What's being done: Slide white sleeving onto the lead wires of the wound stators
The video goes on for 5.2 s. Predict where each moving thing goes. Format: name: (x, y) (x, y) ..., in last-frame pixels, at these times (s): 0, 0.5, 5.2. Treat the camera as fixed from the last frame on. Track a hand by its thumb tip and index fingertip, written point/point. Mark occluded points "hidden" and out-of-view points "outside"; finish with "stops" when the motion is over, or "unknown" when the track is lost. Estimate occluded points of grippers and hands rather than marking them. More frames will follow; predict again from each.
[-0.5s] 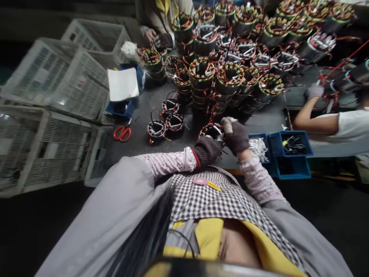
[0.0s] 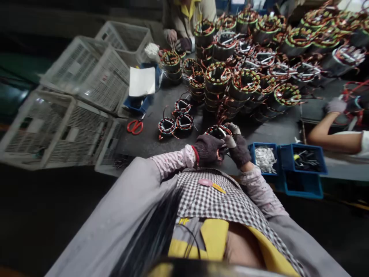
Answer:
wound stator with white-sleeved leads: (219, 137) (178, 141) (175, 137)
wound stator with white-sleeved leads: hidden (218, 144) (198, 129)
left hand: (222, 155)/(220, 151) (183, 148)/(182, 144) (203, 136)/(204, 132)
right hand: (228, 132)/(224, 122) (230, 144)/(232, 136) unknown

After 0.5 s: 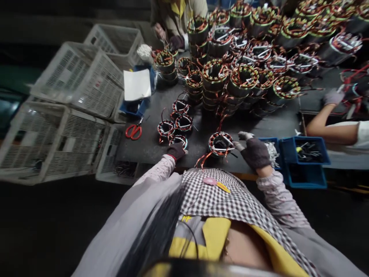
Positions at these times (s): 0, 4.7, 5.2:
wound stator with white-sleeved leads: (221, 144) (199, 129) (198, 137)
left hand: (185, 150)/(184, 146) (205, 137)/(205, 133) (204, 141)/(206, 133)

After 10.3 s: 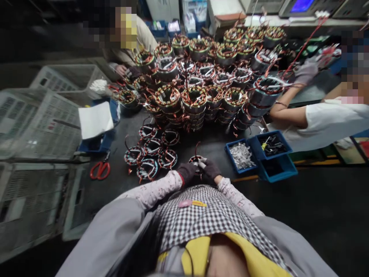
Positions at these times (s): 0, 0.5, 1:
left hand: (196, 170)/(197, 169) (194, 173)/(194, 168) (193, 175)/(191, 174)

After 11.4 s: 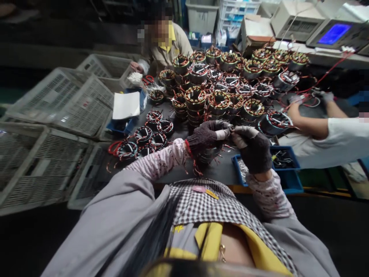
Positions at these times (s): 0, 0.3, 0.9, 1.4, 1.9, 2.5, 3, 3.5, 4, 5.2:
wound stator with red lead wires: (210, 142) (215, 139) (215, 140) (209, 140) (211, 141) (214, 141) (213, 141) (207, 145) (209, 146) (222, 138)
short white sleeving tube: (232, 129) (233, 137) (232, 135) (228, 131) (230, 137) (234, 135) hidden hidden hidden (235, 134)
left hand: (233, 133)/(227, 130) (229, 128)/(219, 126) (229, 130)/(221, 125) (229, 133)/(221, 128) (231, 133)/(223, 127) (233, 135)/(224, 130) (233, 135)/(224, 131) (231, 136)/(222, 132) (230, 137)/(224, 133) (227, 129)/(216, 123)
right hand: (237, 136)/(236, 131) (240, 150)/(239, 147) (232, 151)/(230, 150) (222, 145)/(225, 154) (224, 150)/(223, 148) (228, 150)/(225, 147) (226, 142)/(223, 152) (228, 150)/(222, 145) (226, 150)/(224, 147) (228, 149)/(229, 150)

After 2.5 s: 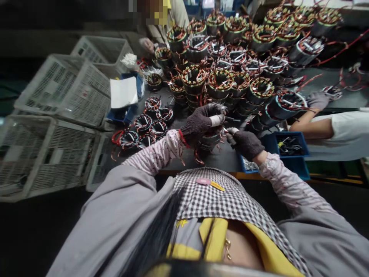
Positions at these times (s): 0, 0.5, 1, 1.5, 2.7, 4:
wound stator with red lead wires: (211, 127) (209, 127) (202, 131) (205, 132) (221, 122) (223, 122)
left hand: (233, 118)/(222, 113) (232, 119)/(222, 114) (230, 120)/(219, 116) (229, 121)/(221, 117) (226, 112)/(213, 106) (228, 115)/(214, 108)
right hand: (228, 137)/(226, 133) (226, 128)/(223, 138) (229, 136)/(223, 132) (227, 136)/(225, 134) (229, 135)/(230, 137) (223, 135)/(224, 137)

